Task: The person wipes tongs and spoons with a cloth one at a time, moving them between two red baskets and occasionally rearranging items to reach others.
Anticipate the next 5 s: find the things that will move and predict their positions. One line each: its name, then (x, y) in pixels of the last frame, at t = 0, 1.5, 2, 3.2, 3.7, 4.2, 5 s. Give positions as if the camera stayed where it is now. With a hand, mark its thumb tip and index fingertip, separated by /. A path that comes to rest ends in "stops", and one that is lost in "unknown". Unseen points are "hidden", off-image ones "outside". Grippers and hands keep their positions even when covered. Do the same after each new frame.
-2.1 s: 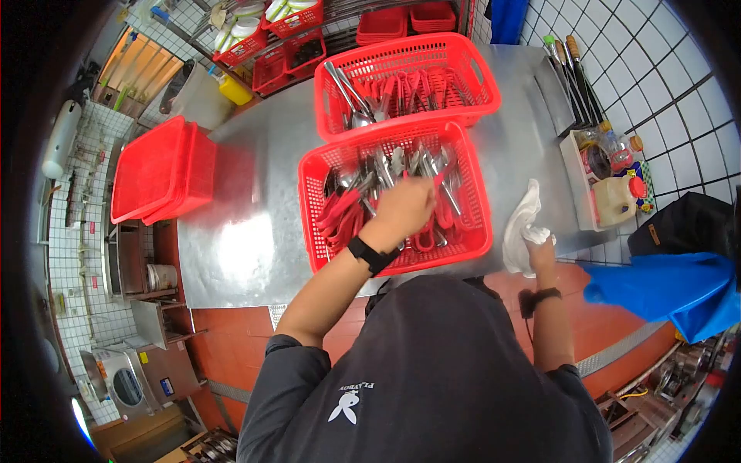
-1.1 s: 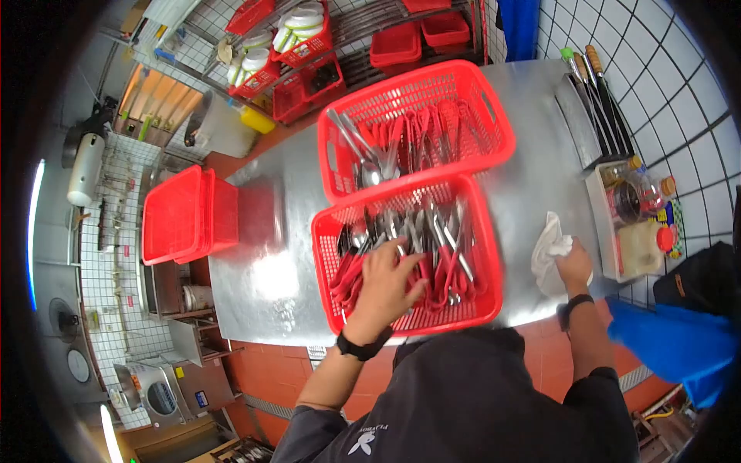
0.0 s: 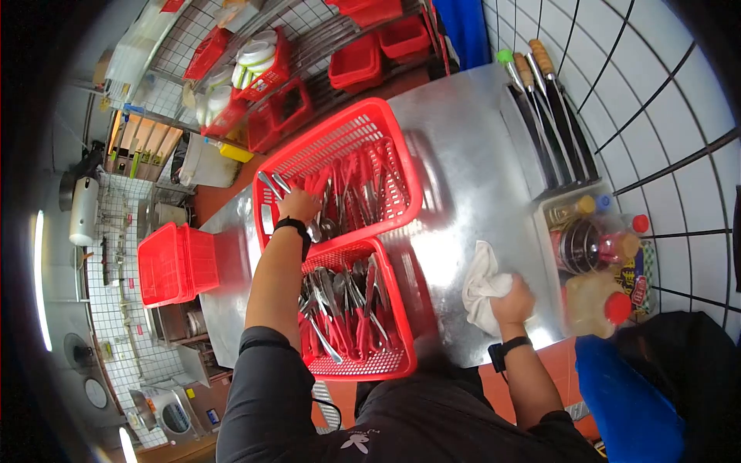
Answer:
white cloth: (484, 288) (486, 289) (484, 286) (496, 332) (306, 394) (275, 407) (290, 415)
red-handled tongs: hidden (320, 207) (337, 193) (235, 366) (258, 379) (281, 381) (310, 397)
left hand: (318, 206)/(305, 202) (305, 221)/(302, 217) (345, 178)/(341, 166) (265, 387)/(270, 384) (273, 399)/(277, 387) (293, 418)/(293, 396) (306, 411)/(304, 399)
right hand: (495, 287)/(510, 277) (495, 284)/(511, 275) (491, 285)/(509, 277) (512, 351)/(511, 334) (318, 429)/(317, 394) (274, 415)/(276, 401) (286, 420)/(291, 407)

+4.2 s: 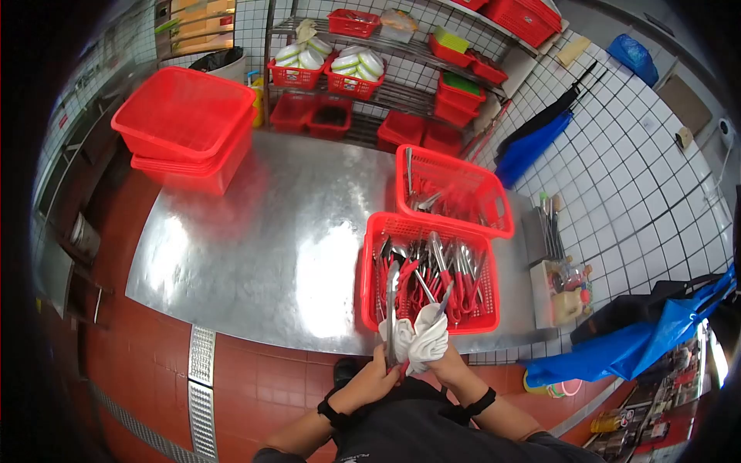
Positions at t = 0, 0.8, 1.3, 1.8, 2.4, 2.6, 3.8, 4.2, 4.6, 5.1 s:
white cloth: (421, 338) (481, 325) (458, 335) (548, 300) (558, 297) (553, 302) (524, 322) (522, 325) (516, 337) (495, 360)
red-handled tongs: (408, 315) (421, 346) (479, 349) (510, 334) (513, 322) (501, 320) (455, 283) (466, 282) stops
left hand: (399, 373)/(386, 350) (394, 372)/(389, 358) (458, 381)/(454, 366) (513, 353)/(509, 338) (527, 341)/(519, 330) (525, 346)/(519, 333) (494, 297)/(477, 282) (499, 312)/(494, 295) (432, 327)/(432, 317) (374, 338)/(376, 335)
right hand: (415, 351)/(414, 334) (486, 325)/(489, 310) (477, 334)/(476, 329) (557, 301)/(552, 295) (560, 295)/(561, 287) (552, 303)/(551, 296) (525, 318)/(532, 311) (526, 317)/(533, 313) (519, 333)/(525, 333) (506, 351)/(512, 344)

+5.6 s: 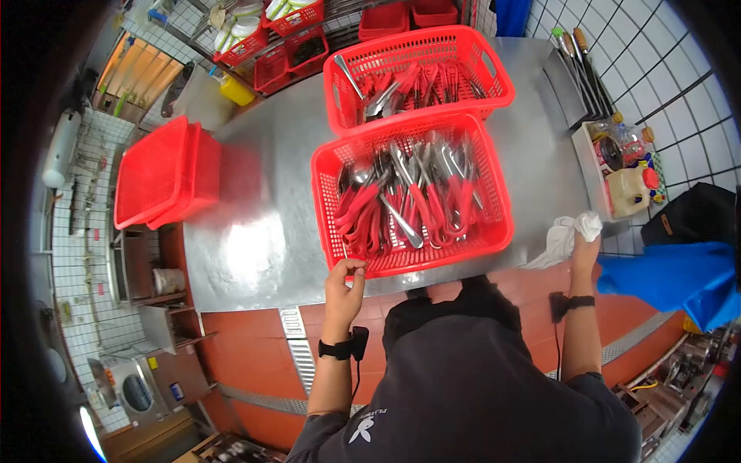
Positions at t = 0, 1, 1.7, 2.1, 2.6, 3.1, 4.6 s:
white cloth: (564, 238) (519, 186) (520, 184) (521, 181) (562, 224) (467, 220) (491, 201)
red-handled tongs: (389, 93) (398, 92) (379, 11) (329, 169) (374, 218) (424, 240) (469, 200)
left hand: (360, 269)/(361, 265) (414, 74)/(416, 67) outside (388, 132)/(382, 127) (369, 226)/(387, 209) (435, 253)/(441, 229) (441, 264)/(430, 240)
right hand: (577, 226)/(586, 216) (519, 207)/(521, 193) (520, 205)/(523, 192) (520, 203)/(524, 189) (593, 199)/(567, 192) (500, 229)/(481, 207) (491, 186)/(481, 177)

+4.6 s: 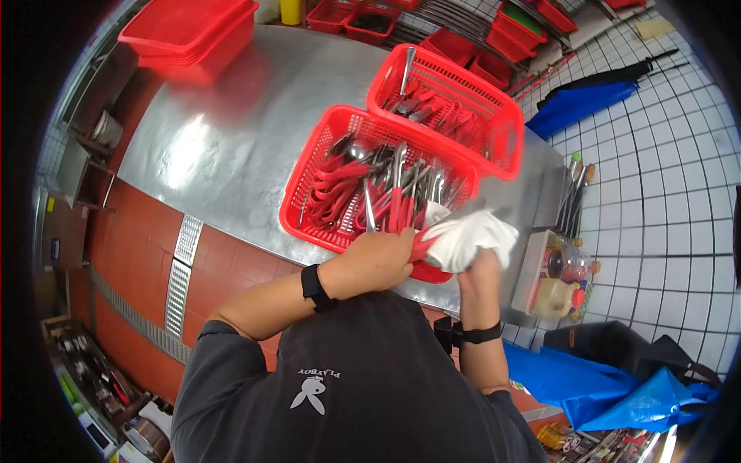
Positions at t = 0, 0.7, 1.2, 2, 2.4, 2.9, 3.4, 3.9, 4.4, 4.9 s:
white cloth: (470, 240) (460, 257) (471, 268) (490, 291) (491, 289) (484, 286) (471, 272) (484, 264) (484, 266) (477, 268)
red-handled tongs: (446, 229) (435, 247) (425, 249) (365, 204) (388, 210) (399, 185) (402, 193) (402, 193) (402, 193) hidden
red-handled tongs: hidden hidden hidden hidden (418, 109) (418, 109) (418, 109) (428, 118) (488, 32) (416, 184)
left hand: (405, 265)/(405, 240) (388, 285)/(393, 263) (377, 289)/(393, 269) (343, 244)/(331, 215) (378, 242)/(370, 211) (393, 240)/(383, 224) (419, 168)/(421, 156) (444, 113)/(448, 107) (482, 35)/(479, 16) (383, 226)/(402, 195)
right hand: (479, 229)/(474, 218) (474, 244)/(472, 235) (487, 259)/(485, 247) (502, 285)/(507, 278) (498, 282)/(502, 278) (489, 277)/(494, 272) (453, 266)/(480, 262) (478, 254)/(493, 258) (477, 256)/(489, 256) (480, 256)/(479, 260)

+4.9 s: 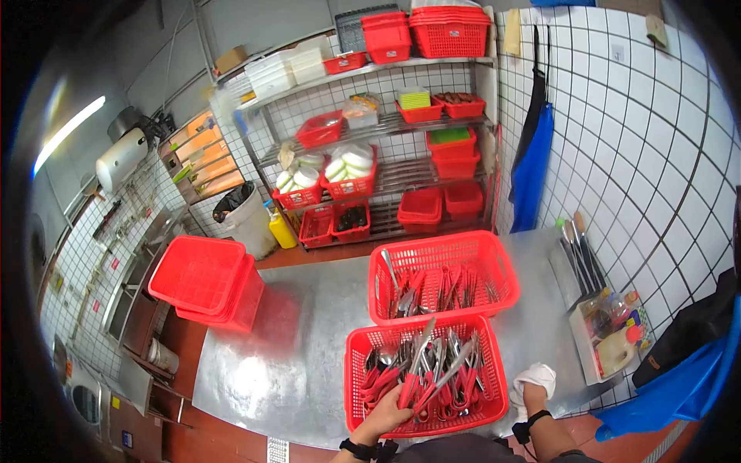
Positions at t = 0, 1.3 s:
white cloth: (533, 383) (483, 398)
red-handled tongs: (428, 370) (466, 383)
left hand: (414, 413)/(419, 385) (452, 428)/(458, 404)
right hand: (529, 373)/(531, 376) (485, 377)/(478, 374)

